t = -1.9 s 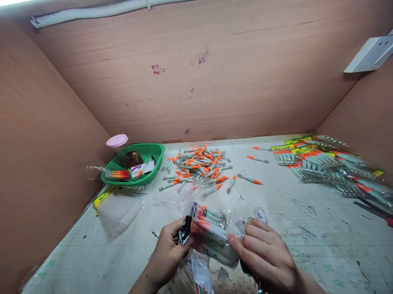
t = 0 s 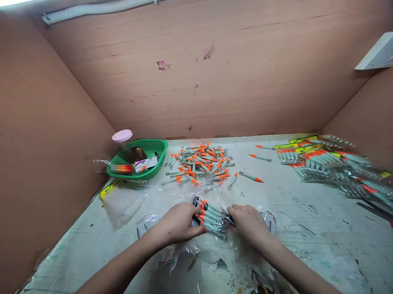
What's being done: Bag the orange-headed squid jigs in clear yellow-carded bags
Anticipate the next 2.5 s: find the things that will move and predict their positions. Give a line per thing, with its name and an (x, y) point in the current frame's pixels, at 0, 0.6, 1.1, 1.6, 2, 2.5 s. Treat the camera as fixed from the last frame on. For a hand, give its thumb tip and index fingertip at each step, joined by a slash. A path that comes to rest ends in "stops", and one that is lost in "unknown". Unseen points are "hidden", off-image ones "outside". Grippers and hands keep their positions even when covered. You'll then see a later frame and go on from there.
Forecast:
black-carded clear jig packet: (150, 225) (157, 228) (164, 230) (161, 234) (165, 234) (154, 248)
black-carded clear jig packet: (210, 217) (208, 227) (216, 273) (209, 251) (214, 255) (211, 229)
crumpled empty black-carded wrappers: (231, 218) (236, 219) (238, 229) (250, 263) (255, 275) (276, 238)
left hand: (203, 224)/(203, 215) (199, 214)/(196, 211) (188, 281)/outside (190, 249)/(194, 257) (195, 258)/(201, 272) (184, 235)/(190, 238)
right hand: (230, 218)/(231, 219) (234, 219)/(228, 214) (226, 244)/(219, 240) (235, 262)/(237, 258) (245, 270)/(240, 273) (256, 226)/(259, 239)

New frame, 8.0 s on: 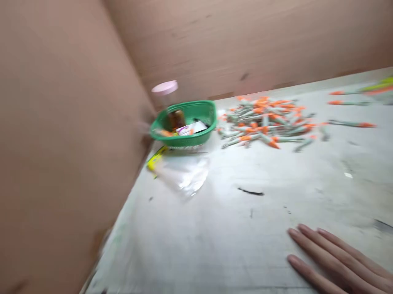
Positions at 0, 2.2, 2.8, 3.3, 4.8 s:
stack of clear yellow-carded bags: (178, 170) (202, 173) (225, 167) (256, 160) (256, 160)
clear yellow-carded bag: hidden hidden hidden (233, 126) (306, 156)
orange-headed squid jig: (323, 131) (323, 131) (323, 131) (323, 131) (376, 179)
orange-headed squid jig: (351, 124) (351, 124) (364, 121) (348, 118) outside

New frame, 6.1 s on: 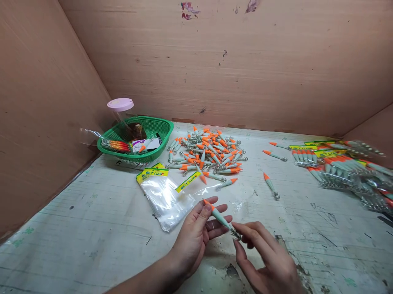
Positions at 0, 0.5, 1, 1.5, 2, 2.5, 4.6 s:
clear yellow-carded bag: (201, 202) (208, 203) (206, 210) (210, 211) (204, 203) (199, 203) (198, 203)
orange-headed squid jig: (220, 217) (210, 205) (201, 207) (202, 210) (197, 204) stops
orange-headed squid jig: (271, 185) (271, 185) (271, 185) (270, 182) (257, 198) (234, 228) (199, 200)
orange-headed squid jig: (227, 184) (227, 184) (227, 184) (227, 184) (227, 184) (227, 184) (227, 225)
left hand: (209, 203)/(215, 200) (221, 213)/(223, 207) (211, 208)/(216, 199) (212, 209)/(216, 202) (205, 198)/(210, 193) (204, 198)/(209, 194) (202, 194)/(204, 189)
right hand: (241, 243)/(233, 228) (233, 233)/(222, 216) (225, 246)/(215, 220) (283, 193)/(269, 188) unknown

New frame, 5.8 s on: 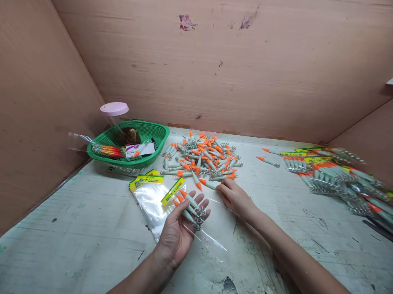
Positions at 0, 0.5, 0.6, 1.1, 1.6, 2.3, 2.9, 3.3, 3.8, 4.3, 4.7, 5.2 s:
clear yellow-carded bag: (187, 212) (183, 209) (182, 209) (191, 212) (193, 213) (191, 214) (179, 204) (183, 206) (189, 211) (195, 214) (198, 215) (202, 218)
orange-headed squid jig: (185, 213) (181, 211) (181, 210) (188, 217) (190, 222) (187, 220) (176, 209) (179, 211) (184, 215) (190, 220) (192, 222) (196, 227)
orange-headed squid jig: (190, 208) (185, 205) (184, 205) (192, 212) (196, 217) (193, 215) (180, 204) (183, 205) (189, 211) (195, 216) (198, 218) (202, 223)
orange-headed squid jig: (193, 203) (188, 200) (188, 200) (197, 207) (201, 211) (197, 210) (183, 198) (185, 199) (193, 206) (199, 212) (202, 214) (207, 220)
orange-headed squid jig: (211, 185) (219, 193) (224, 197) (211, 212) (204, 207) (200, 206) (187, 193) (190, 196) (198, 203) (204, 208) (207, 211) (212, 217)
orange-headed squid jig: hidden hidden hidden (223, 178) (223, 178) (221, 179) (244, 211) (252, 215) (240, 237) (222, 218) (221, 217) (222, 221)
left hand: (189, 200)/(192, 193) (182, 194)/(186, 190) (182, 193)/(185, 189) (193, 201)/(195, 194) (198, 206)/(202, 200) (195, 203)/(196, 196) (182, 193)/(182, 184) (185, 195)/(185, 186) (192, 199)/(193, 192) (198, 204)/(200, 196) (202, 207)/(204, 198) (205, 210)/(210, 207)
right hand: (222, 192)/(215, 193) (230, 202)/(224, 199) (244, 207)/(236, 202) (229, 235)/(224, 229) (231, 232)/(220, 227) (230, 178)/(226, 182) (249, 214)/(240, 211) (259, 235)/(251, 227) (271, 276)/(255, 269) (252, 253)/(233, 236) (249, 255)/(232, 241) (243, 251)/(237, 245)

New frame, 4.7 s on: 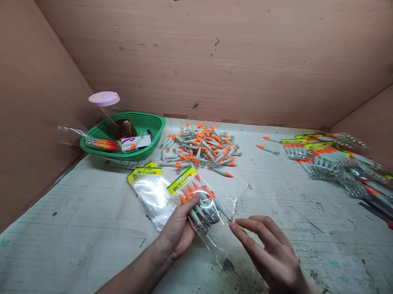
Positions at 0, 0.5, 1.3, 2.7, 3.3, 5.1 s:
clear yellow-carded bag: (196, 203) (201, 206) (206, 211) (214, 218) (213, 218) (212, 222)
orange-headed squid jig: (191, 211) (195, 215) (200, 221) hidden hidden (203, 225)
orange-headed squid jig: (196, 207) (201, 211) (206, 217) hidden hidden (207, 225)
orange-headed squid jig: (201, 203) (206, 208) (211, 214) hidden hidden (212, 224)
orange-headed squid jig: (206, 199) (210, 205) (216, 211) hidden hidden (218, 223)
orange-headed squid jig: (219, 205) (220, 208) (226, 213) hidden hidden (223, 222)
left hand: (201, 195)/(202, 187) (204, 199)/(209, 196) (211, 205)/(216, 204) (218, 247)/(228, 215) (217, 247)/(228, 220) (188, 259)/(195, 237)
right hand: (248, 239)/(230, 226) (241, 236)/(236, 230) (245, 239)/(243, 236) (230, 241)/(232, 252) (233, 244)/(228, 245) (315, 239)/(310, 231)

